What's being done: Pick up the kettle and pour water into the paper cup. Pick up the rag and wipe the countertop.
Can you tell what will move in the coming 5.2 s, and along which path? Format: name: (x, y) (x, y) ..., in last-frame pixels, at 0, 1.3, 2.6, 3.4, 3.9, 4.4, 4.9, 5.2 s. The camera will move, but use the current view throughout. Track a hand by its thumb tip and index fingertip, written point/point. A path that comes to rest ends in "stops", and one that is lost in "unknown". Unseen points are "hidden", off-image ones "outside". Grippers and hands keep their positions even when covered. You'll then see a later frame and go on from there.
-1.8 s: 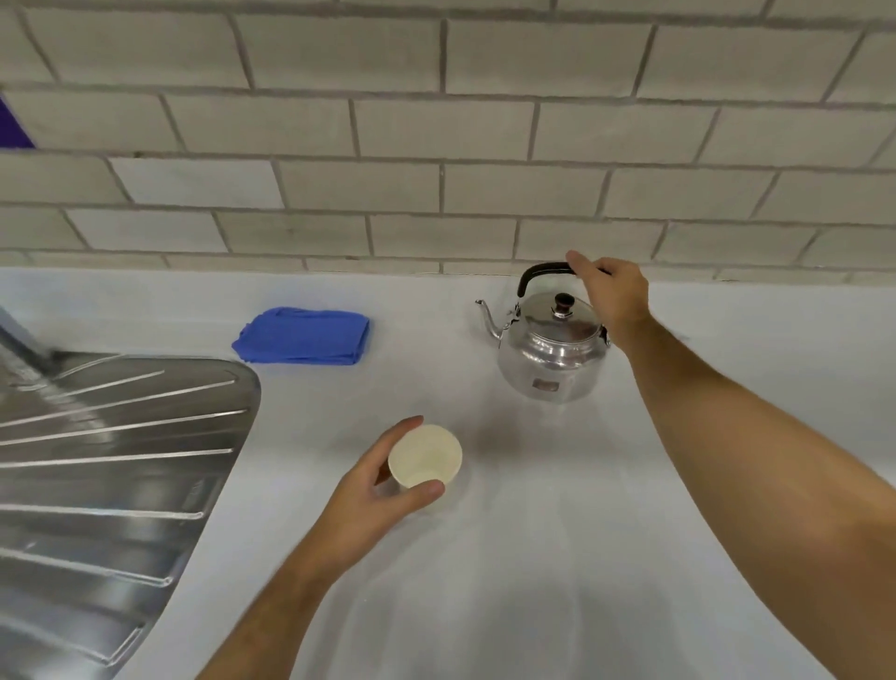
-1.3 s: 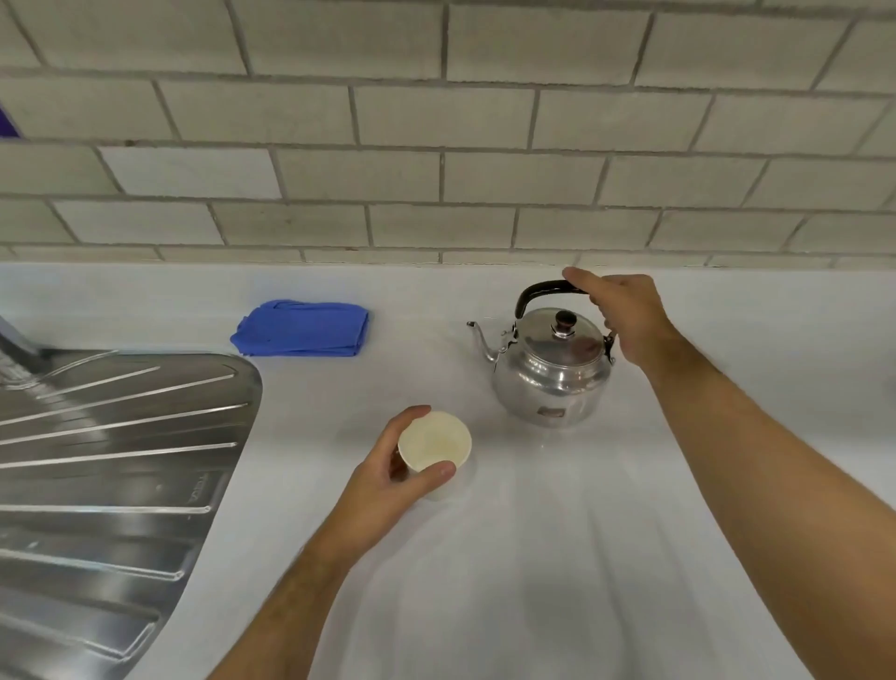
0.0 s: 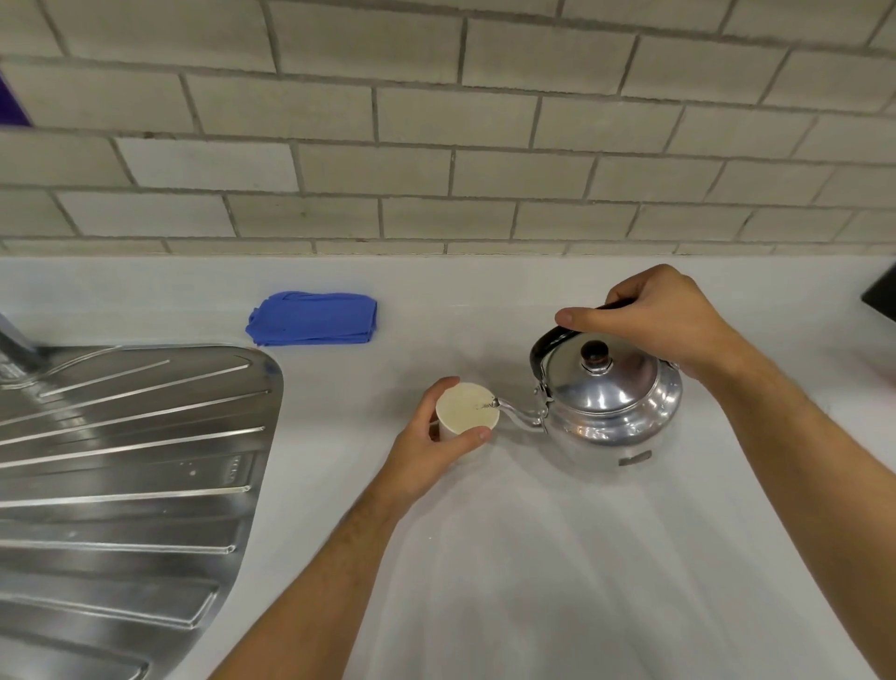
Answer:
silver kettle with black handle: (610, 398) (613, 385) (627, 377) (593, 369) (572, 310) stops
left hand: (490, 431)/(462, 379) (488, 431)/(462, 379) (488, 431)/(463, 378) (487, 432)/(463, 378) (486, 432)/(461, 376) (487, 429)/(456, 370) (391, 376)/(385, 358) (290, 344)/(290, 339)
right hand: (558, 319)/(635, 332) (542, 317)/(606, 329) (552, 310)/(622, 321) (595, 262)/(643, 289) (577, 222)/(627, 250) (576, 230)/(617, 264) (551, 222)/(550, 216) (421, 281)/(420, 276)

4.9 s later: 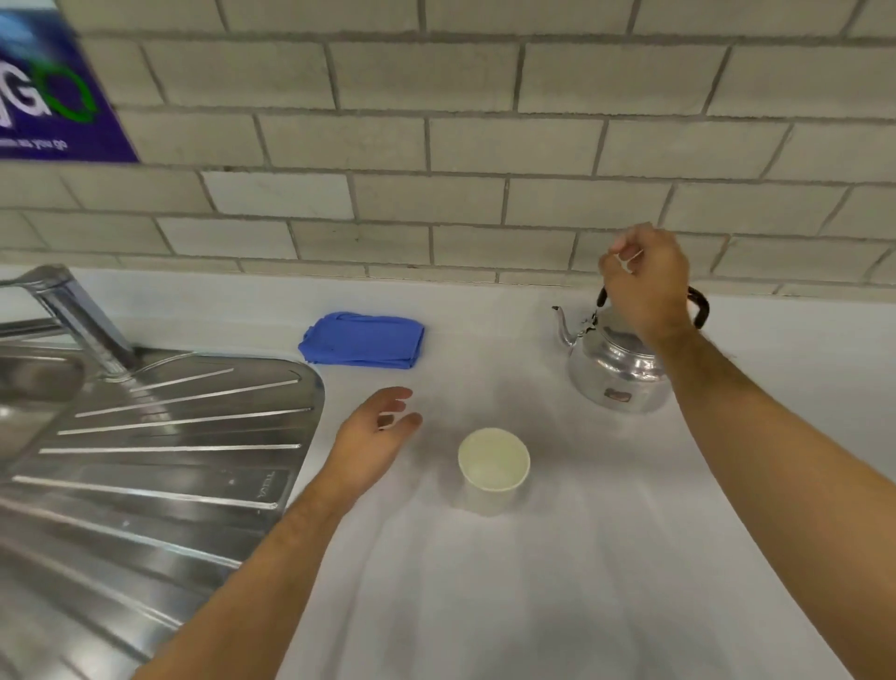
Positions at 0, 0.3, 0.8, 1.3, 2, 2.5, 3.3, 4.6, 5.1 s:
blue folded rag: (363, 339) (363, 339) (362, 337) (360, 330) (373, 412) (382, 412) (358, 562) (378, 669) (528, 672)
left hand: (417, 413)/(414, 392) (330, 366)/(332, 361) (321, 345)/(309, 353) (320, 327)/(319, 328) (322, 411)/(335, 395) (401, 423)/(431, 402) (382, 541)/(402, 495) (422, 637)/(407, 563) (570, 659)/(580, 589)
right hand: (609, 258)/(609, 251) (463, 313)/(463, 308) (392, 346)/(415, 345) (395, 339)/(407, 331) (441, 402)/(426, 406) (564, 439)/(542, 419) (554, 460)/(551, 431) (559, 465)/(552, 433) (562, 474)/(550, 431)

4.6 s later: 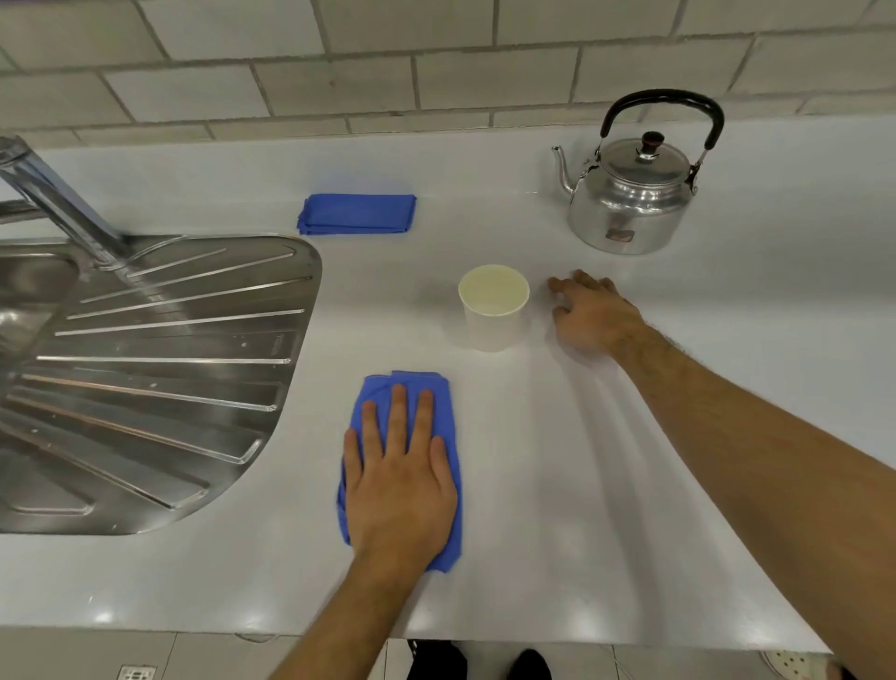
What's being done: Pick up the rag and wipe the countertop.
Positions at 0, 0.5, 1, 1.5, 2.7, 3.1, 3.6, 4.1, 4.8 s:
blue folded rag: (400, 467) (532, 461) (338, 451) (541, 466) (633, 355) (567, 365) (622, 319) (585, 311) (751, 483)
left hand: (437, 441)/(419, 389) (570, 447)/(579, 398) (373, 426)/(364, 379) (585, 446)/(570, 391) (425, 373)/(411, 325) stops
right hand: (560, 306)/(553, 280) (563, 314)/(551, 279) (565, 309)/(554, 277) (568, 294)/(554, 276) (592, 335)/(622, 301) (529, 366)/(530, 321) (581, 302)/(616, 276) (561, 322)/(553, 281) (703, 472)/(725, 412)

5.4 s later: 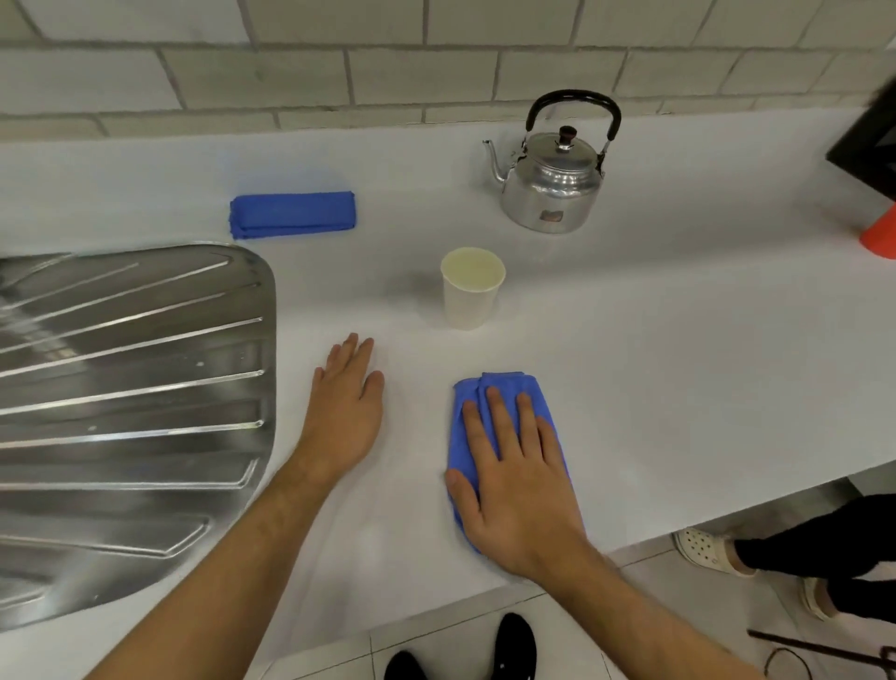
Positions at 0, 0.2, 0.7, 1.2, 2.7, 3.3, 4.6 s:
blue folded rag: (504, 456) (404, 460) (341, 461) (363, 324) (329, 301) (434, 399) (544, 302)
left hand: (369, 370)/(365, 335) (328, 402)/(329, 362) (353, 429)/(323, 388) (395, 309)/(377, 273) (361, 296)/(356, 261) (473, 390)/(454, 341) (387, 311)/(365, 272)
right hand: (451, 468)/(473, 404) (334, 490)/(357, 411) (435, 408)/(410, 410) (545, 312)/(535, 274) (534, 296)/(528, 264) (538, 296)/(526, 269) (525, 321)/(520, 287)

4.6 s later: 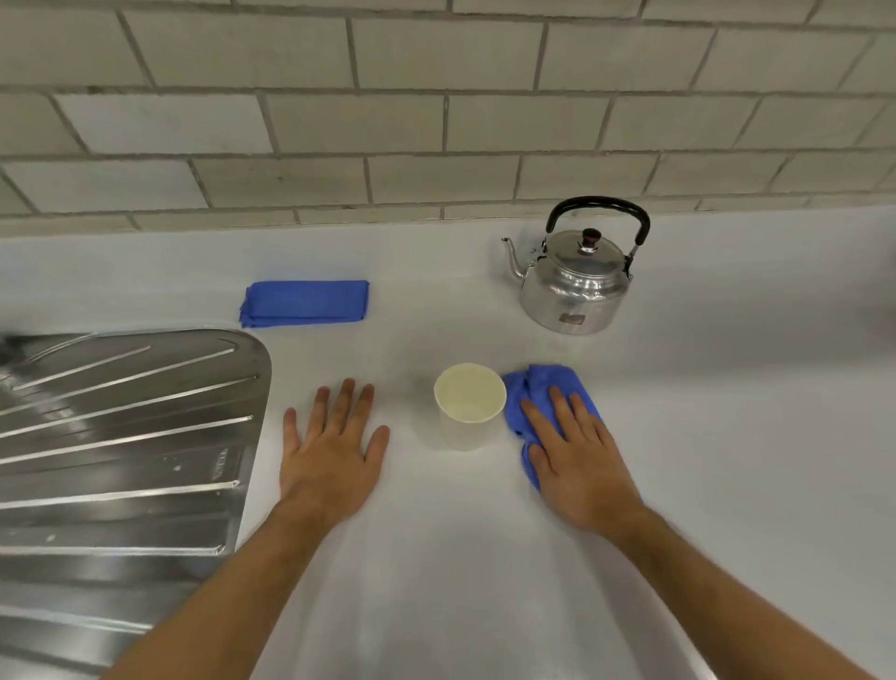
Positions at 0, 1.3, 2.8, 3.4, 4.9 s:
blue folded rag: (556, 422) (472, 304) (445, 545) (428, 579) (305, 295)
left hand: (378, 423)/(362, 377) (376, 423)/(364, 377) (364, 505)/(368, 500) (401, 568)/(376, 591) (245, 296)/(243, 267)
right hand: (532, 443)/(530, 400) (450, 315)/(456, 286) (381, 568)/(412, 487) (404, 484)/(388, 480) (354, 304)/(371, 268)

